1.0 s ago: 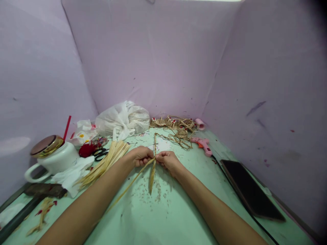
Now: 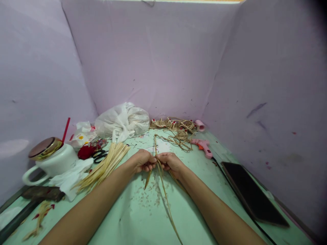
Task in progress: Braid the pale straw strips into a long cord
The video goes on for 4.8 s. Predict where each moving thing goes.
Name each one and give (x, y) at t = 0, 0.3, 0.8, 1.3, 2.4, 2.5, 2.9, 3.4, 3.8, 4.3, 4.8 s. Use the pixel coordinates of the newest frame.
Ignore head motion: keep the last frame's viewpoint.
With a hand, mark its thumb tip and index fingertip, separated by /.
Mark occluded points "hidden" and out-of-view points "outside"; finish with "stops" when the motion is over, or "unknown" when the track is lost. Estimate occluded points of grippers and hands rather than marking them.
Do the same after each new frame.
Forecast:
right hand: (156, 158)/(157, 161) (155, 161)/(156, 163) (156, 163)/(156, 163) (157, 163)/(157, 164) (161, 167)/(161, 167) (161, 167)/(160, 167) (159, 170)/(158, 173) (164, 167)/(164, 168) (162, 169)/(160, 172) (166, 164)/(167, 164) (156, 172)/(154, 175)

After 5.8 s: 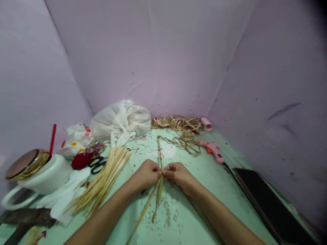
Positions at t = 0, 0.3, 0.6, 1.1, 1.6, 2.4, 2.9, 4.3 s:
right hand: (162, 174)/(164, 175) (163, 175)/(164, 176) (164, 176)/(164, 177) (163, 174)/(165, 175) (164, 174)/(165, 175) (170, 177)/(169, 181) (163, 184)/(163, 187) (161, 177)/(164, 177)

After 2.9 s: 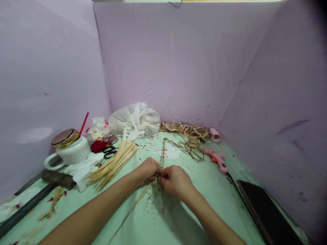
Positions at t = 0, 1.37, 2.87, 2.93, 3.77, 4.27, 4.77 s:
right hand: (164, 177)/(163, 180) (162, 171)/(165, 171) (160, 178)/(161, 179) (160, 173)/(161, 172) (161, 173)/(162, 173) stops

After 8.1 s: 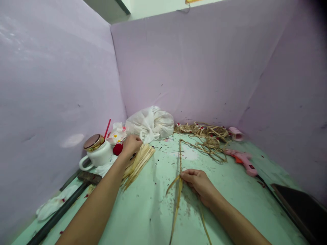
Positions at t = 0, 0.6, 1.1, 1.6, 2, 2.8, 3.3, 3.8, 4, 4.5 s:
long pale straw strip: hidden hidden (145, 164) (146, 166) (156, 185) (162, 191) (162, 195) (161, 198) (162, 196) (162, 201)
left hand: (141, 143)/(141, 144) (145, 145)/(145, 146) (160, 155)/(155, 157) (155, 158)/(157, 157) (168, 171)/(167, 168) (181, 172)/(172, 170) (179, 171)/(173, 170) (177, 174)/(177, 173) (180, 171)/(178, 173) (177, 171)/(177, 174)

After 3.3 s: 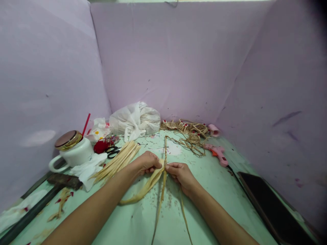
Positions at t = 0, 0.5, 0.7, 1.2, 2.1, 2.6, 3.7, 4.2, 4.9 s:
long pale straw strip: (145, 191) (144, 194) (145, 192) (145, 197) (144, 200) (150, 195) (143, 188) (114, 157) (138, 199)
left hand: (162, 167)/(157, 166) (161, 169)/(161, 169) (163, 166)/(162, 168) (161, 167)/(161, 170) (163, 168)/(162, 170) (165, 165)/(163, 167) (158, 154)/(157, 158) (71, 105)/(72, 107) (148, 146)/(146, 149)

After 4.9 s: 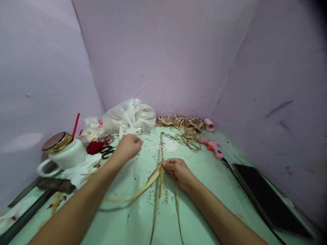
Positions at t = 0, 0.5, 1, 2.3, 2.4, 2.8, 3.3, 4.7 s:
long pale straw strip: (134, 198) (140, 184) (138, 179) (165, 208) (165, 208) (170, 208) (182, 203) (179, 207)
left hand: (143, 144)/(141, 146) (159, 169)/(158, 172) (164, 162)/(153, 167) (163, 166)/(156, 167) (164, 166)/(159, 166) (163, 167)/(159, 169) stops
right hand: (162, 164)/(163, 166) (162, 163)/(163, 165) (161, 164)/(162, 166) (159, 164)/(159, 167) (159, 164)/(159, 167) (161, 162)/(164, 167) (161, 165)/(162, 167) (167, 167)/(169, 169)

